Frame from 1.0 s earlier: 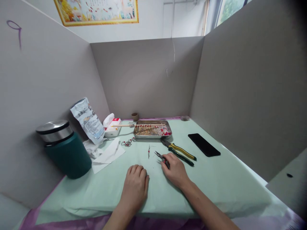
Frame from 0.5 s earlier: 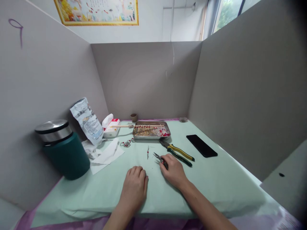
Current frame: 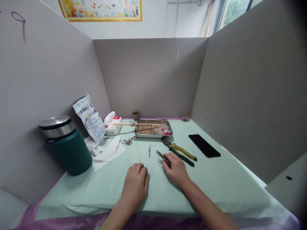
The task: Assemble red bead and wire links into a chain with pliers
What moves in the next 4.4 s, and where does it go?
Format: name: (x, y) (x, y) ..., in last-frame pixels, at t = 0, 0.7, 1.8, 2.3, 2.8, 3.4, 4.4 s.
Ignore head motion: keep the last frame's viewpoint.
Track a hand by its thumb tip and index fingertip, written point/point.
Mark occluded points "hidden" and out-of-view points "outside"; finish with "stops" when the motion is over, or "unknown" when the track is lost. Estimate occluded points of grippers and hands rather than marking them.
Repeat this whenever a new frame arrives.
red bead and wire link: (150, 151) (150, 145) (158, 146) (157, 144) (151, 148) (151, 148) (153, 145)
left hand: (147, 173)/(148, 174) (150, 145)/(150, 147) (158, 147)/(158, 151) (153, 143)/(153, 141) (149, 140)/(151, 141) (151, 143)/(151, 141) (153, 145)/(154, 144)
right hand: (164, 161)/(162, 157) (157, 146)/(157, 146) (159, 143)/(160, 149) (163, 141)/(161, 146) (153, 150)/(154, 155) (153, 151)/(154, 157) (155, 148)/(154, 154)

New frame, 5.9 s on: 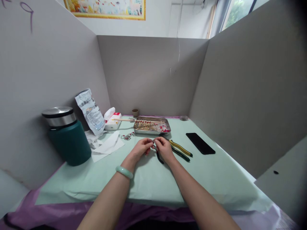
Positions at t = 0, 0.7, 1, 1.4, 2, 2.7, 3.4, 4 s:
small black-handled pliers: (159, 155) (158, 151) (164, 146) (167, 144) (159, 146) stops
left hand: (155, 144)/(154, 144) (152, 142)/(152, 141) stops
right hand: (155, 140)/(154, 141) (158, 153)/(157, 151) (165, 144)/(163, 141) (168, 140)/(161, 138) (158, 147)/(156, 148) (157, 147)/(155, 148) stops

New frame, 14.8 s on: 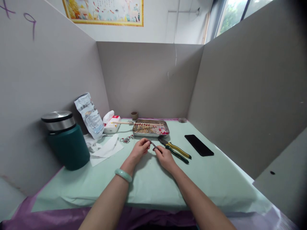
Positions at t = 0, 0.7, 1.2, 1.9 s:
left hand: (152, 142)/(150, 144) (152, 143)/(150, 146) (151, 143)/(152, 145) (145, 142)/(147, 144)

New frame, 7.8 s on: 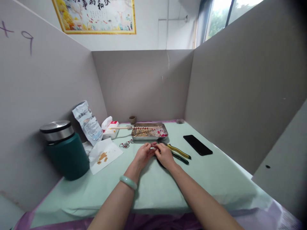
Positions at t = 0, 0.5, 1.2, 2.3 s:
small black-handled pliers: (160, 162) (157, 158) (155, 156) (162, 144)
left hand: (152, 144)/(152, 147) (136, 139)/(137, 140) (119, 157)/(119, 158) (149, 145)/(149, 145)
right hand: (157, 150)/(153, 148) (160, 150)/(155, 148) (158, 150)/(154, 151) (164, 138)/(158, 140)

